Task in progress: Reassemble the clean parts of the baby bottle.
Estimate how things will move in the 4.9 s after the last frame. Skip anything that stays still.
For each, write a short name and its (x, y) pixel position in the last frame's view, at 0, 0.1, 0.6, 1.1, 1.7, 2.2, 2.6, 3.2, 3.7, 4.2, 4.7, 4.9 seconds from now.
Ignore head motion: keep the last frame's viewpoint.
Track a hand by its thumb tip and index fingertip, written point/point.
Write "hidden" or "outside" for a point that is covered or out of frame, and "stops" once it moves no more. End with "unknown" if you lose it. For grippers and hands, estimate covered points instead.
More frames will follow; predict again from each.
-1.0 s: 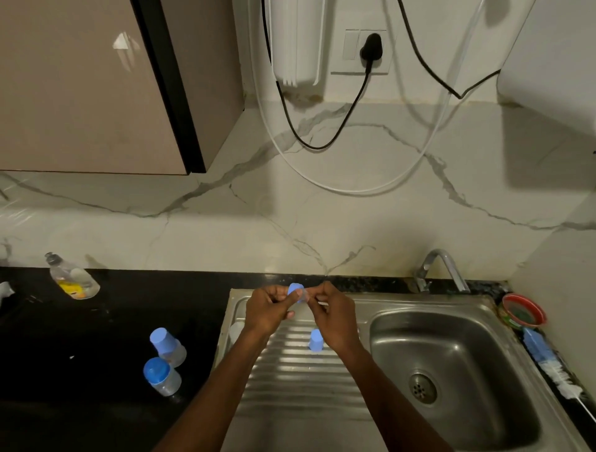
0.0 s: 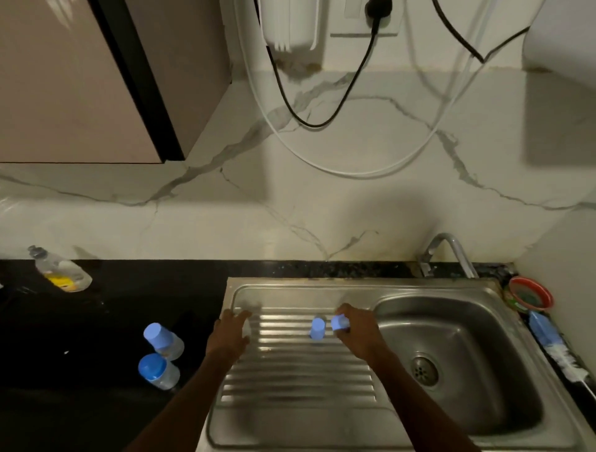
clear baby bottle body: (244, 329) (250, 325) (290, 271) (265, 216) (256, 209) (292, 304) (286, 310) (291, 309) (283, 312) (274, 331) (263, 318) (264, 312)
blue collar ring with clear teat: (340, 322) (342, 315) (345, 262) (381, 202) (392, 196) (325, 298) (317, 302) (321, 306) (314, 302) (294, 322) (276, 315) (276, 308)
left hand: (249, 338)/(250, 313) (257, 331)/(253, 311) (286, 275)/(286, 264) (260, 214)/(285, 222) (251, 212)/(271, 214) (289, 307)/(280, 293) (287, 316)/(286, 300) (289, 317)/(288, 287) (285, 320)/(283, 297) (293, 340)/(288, 311) (274, 327)/(272, 303) (278, 315)/(271, 300)
right hand: (336, 330)/(339, 323) (335, 322)/(340, 314) (348, 258)/(342, 260) (379, 206)/(368, 195) (385, 203)/(373, 190) (319, 307)/(320, 290) (314, 310)/(312, 291) (317, 288)/(319, 317) (310, 303)/(314, 305) (287, 312)/(294, 325) (310, 331)/(309, 312) (317, 331)/(312, 325)

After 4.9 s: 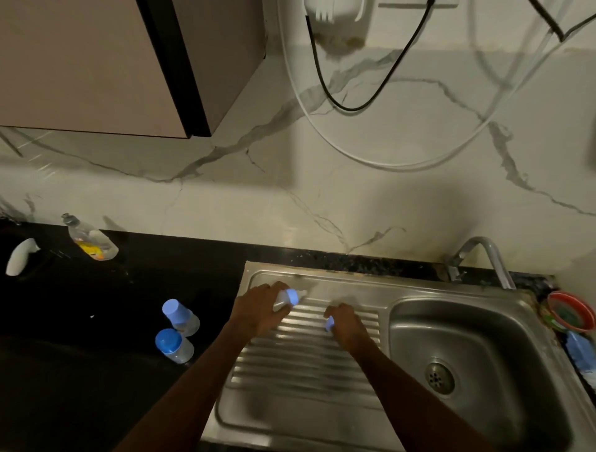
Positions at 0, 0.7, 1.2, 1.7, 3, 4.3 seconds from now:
clear baby bottle body: (279, 300) (275, 284) (272, 299) (285, 298) (241, 304) (199, 303)
blue collar ring with clear teat: (292, 297) (287, 286) (285, 295) (300, 296) (246, 292) (196, 292)
light blue bottle cap: (331, 322) (362, 307) (363, 315) (319, 296) (249, 280) (194, 283)
left hand: (294, 305)/(288, 288) (290, 297)/(285, 281) (288, 309)/(282, 289) (306, 307)/(303, 286) (222, 294)/(215, 277) (186, 343)/(166, 329)
right hand: (331, 324)/(326, 318) (363, 305)/(358, 297) (364, 314)/(369, 304) (324, 300)/(327, 283) (244, 297)/(252, 281) (215, 324)/(212, 308)

